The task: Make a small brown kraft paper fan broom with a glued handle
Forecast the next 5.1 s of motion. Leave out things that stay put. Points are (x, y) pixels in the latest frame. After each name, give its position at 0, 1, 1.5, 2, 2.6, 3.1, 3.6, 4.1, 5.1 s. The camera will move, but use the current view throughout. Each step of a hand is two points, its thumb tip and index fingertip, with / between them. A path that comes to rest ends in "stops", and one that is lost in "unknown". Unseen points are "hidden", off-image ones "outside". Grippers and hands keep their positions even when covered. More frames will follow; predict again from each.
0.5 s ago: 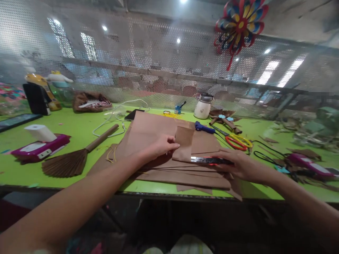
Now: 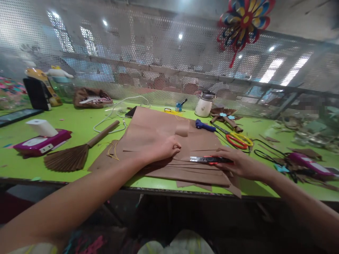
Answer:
red-handled scissors: (212, 160) (211, 163) (212, 163) (212, 164) (214, 166) (209, 165) (202, 165) (203, 175) hidden
right hand: (218, 165)/(210, 159) (215, 168)/(212, 165) (214, 168)/(211, 164) (217, 171)/(212, 167) (220, 172)/(218, 171) (209, 168)/(208, 169) (203, 167)/(204, 167) (212, 179)/(206, 175) (180, 135)/(185, 136)

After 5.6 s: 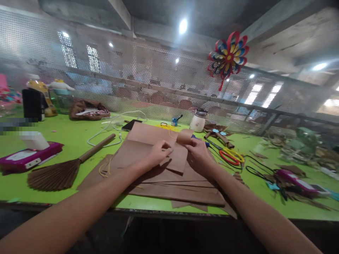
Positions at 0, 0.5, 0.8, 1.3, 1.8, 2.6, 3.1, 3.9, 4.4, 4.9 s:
red-handled scissors: hidden hidden (217, 168) (217, 168) (217, 168) (217, 168) (217, 168) (213, 163) (211, 154) (207, 161)
small bunch of kraft paper rectangles: (180, 152) (184, 141) (175, 141) (179, 148) (176, 142) (173, 154) (170, 152) (172, 151) stops
left hand: (173, 151)/(171, 150) (180, 162)/(188, 157) (171, 147)/(181, 151) (173, 153)/(182, 156) (169, 143)/(179, 149) (173, 149)/(177, 148) (175, 152)/(177, 149) stops
right hand: (186, 146)/(187, 148) (194, 134)/(191, 134) (185, 142)/(179, 136) (187, 140)/(185, 141) (184, 147)/(187, 140) (180, 153)/(181, 157) (177, 158)/(181, 167) (200, 152)/(204, 157) (215, 161)/(211, 156) (214, 165)/(207, 159)

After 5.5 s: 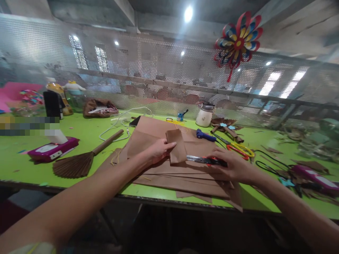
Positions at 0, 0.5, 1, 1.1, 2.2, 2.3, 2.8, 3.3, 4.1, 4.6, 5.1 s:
red-handled scissors: (209, 161) (205, 165) (203, 167) (203, 168) (205, 170) (205, 170) (199, 171) (206, 140) (213, 148) stops
small bunch of kraft paper rectangles: (176, 147) (180, 152) (180, 155) (180, 157) (182, 158) (182, 157) (180, 158) (181, 157) (181, 159) (184, 155) (183, 150)
left hand: (178, 145)/(179, 143) (180, 150)/(177, 150) (180, 153)/(181, 143) (181, 154)/(183, 153) (177, 157)/(182, 158) (177, 157)/(183, 158) (179, 157)/(181, 159) (179, 155)/(179, 152) (173, 155)/(180, 143) (176, 150)/(179, 142) (180, 146)/(178, 144)
right hand: (211, 167)/(207, 161) (204, 169)/(199, 164) (203, 171)/(199, 167) (204, 171)/(199, 167) (205, 175)/(203, 172) (204, 174)/(202, 172) (202, 177)/(200, 175) (209, 146)/(208, 140) (179, 158)/(175, 143) (184, 150)/(182, 143) (183, 150)/(182, 149)

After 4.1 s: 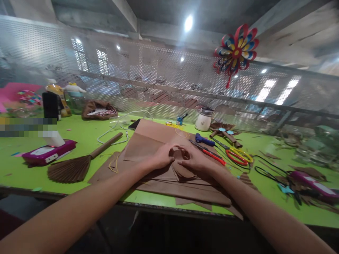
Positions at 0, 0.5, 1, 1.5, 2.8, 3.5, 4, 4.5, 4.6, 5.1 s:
small bunch of kraft paper rectangles: (181, 164) (184, 160) (183, 155) (181, 156) (174, 153) (174, 150) (174, 148) (175, 151) (175, 151) (169, 143)
single kraft paper rectangle: hidden hidden hidden hidden hidden hidden hidden (183, 140) (188, 141) (183, 149)
left hand: (173, 160)/(180, 147) (176, 155)/(179, 146) (180, 150)/(178, 148) (178, 147)/(176, 147) (177, 147)/(176, 143) (179, 147)/(178, 142) (180, 146)/(179, 142) (181, 144)/(182, 137) (180, 145)/(180, 140) (173, 137)/(171, 133)
right hand: (179, 163)/(175, 147) (184, 155)/(182, 147) (183, 154)/(182, 153) (183, 156)/(180, 153) (181, 155)/(179, 157) (180, 155)/(179, 152) (182, 150)/(187, 159) (188, 145)/(187, 152) (191, 144)/(188, 148) (190, 154)/(183, 143)

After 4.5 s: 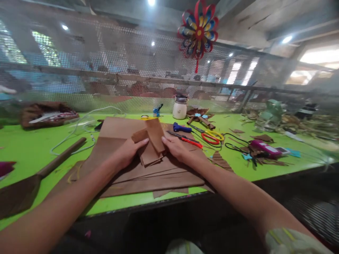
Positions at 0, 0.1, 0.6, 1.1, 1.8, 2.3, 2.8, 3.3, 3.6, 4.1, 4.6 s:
small bunch of kraft paper rectangles: (147, 148) (148, 148) (140, 140) (121, 139) (40, 222) (101, 186) (105, 185) (100, 195) hidden hidden hidden
single kraft paper rectangle: (156, 135) (161, 134) (157, 144) (145, 172) (141, 167) (141, 160) (142, 153) (140, 168) (140, 176) (140, 156) (153, 148)
stack of large kraft paper sheets: (146, 159) (146, 159) (146, 159) (146, 159) (155, 159) (157, 158) (157, 159) (153, 164) (148, 170) stops
left hand: (151, 140)/(153, 132) (152, 141)/(153, 135) (143, 134)/(142, 129) (124, 133)/(123, 133) (38, 201)/(44, 188) (100, 181)/(94, 180) (103, 179)/(101, 172) (100, 181)/(102, 172) (37, 213)/(33, 205) (88, 156)/(88, 157) (78, 143)/(74, 150)
right hand: (161, 139)/(162, 146) (164, 137)/(163, 142) (165, 148)/(157, 137) (151, 201)/(139, 174) (148, 176)/(144, 179) (149, 171)/(144, 174) (151, 165)/(145, 169) (147, 178)/(142, 179) (145, 193)/(143, 180) (146, 171)/(143, 169) (155, 156)/(154, 161)

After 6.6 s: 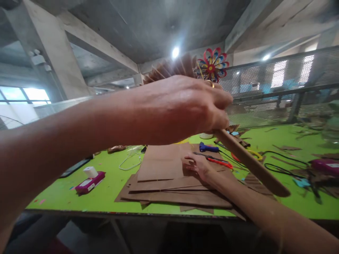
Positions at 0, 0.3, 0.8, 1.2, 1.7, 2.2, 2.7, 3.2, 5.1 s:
single kraft paper rectangle: hidden (185, 168) (175, 186) (181, 189) (181, 194) (183, 191) (204, 169) (209, 148) (194, 137)
pleated brown paper fan broom: (204, 116) (213, 126) (185, 145) (171, 147) (163, 154) (164, 164) (167, 167) (165, 170) (168, 167)
thin yellow string: (204, 80) (207, 102) (214, 183) (208, 180) (208, 187) (211, 176) (216, 172) (196, 169) (202, 167)
left hand: (213, 124)/(209, 137) (218, 140)/(214, 147) (190, 153)/(191, 154) (174, 152)/(177, 154) (167, 157)/(168, 158) (169, 167)/(169, 167) (175, 168)/(173, 171) (173, 180)/(173, 173) (174, 174)/(171, 173)

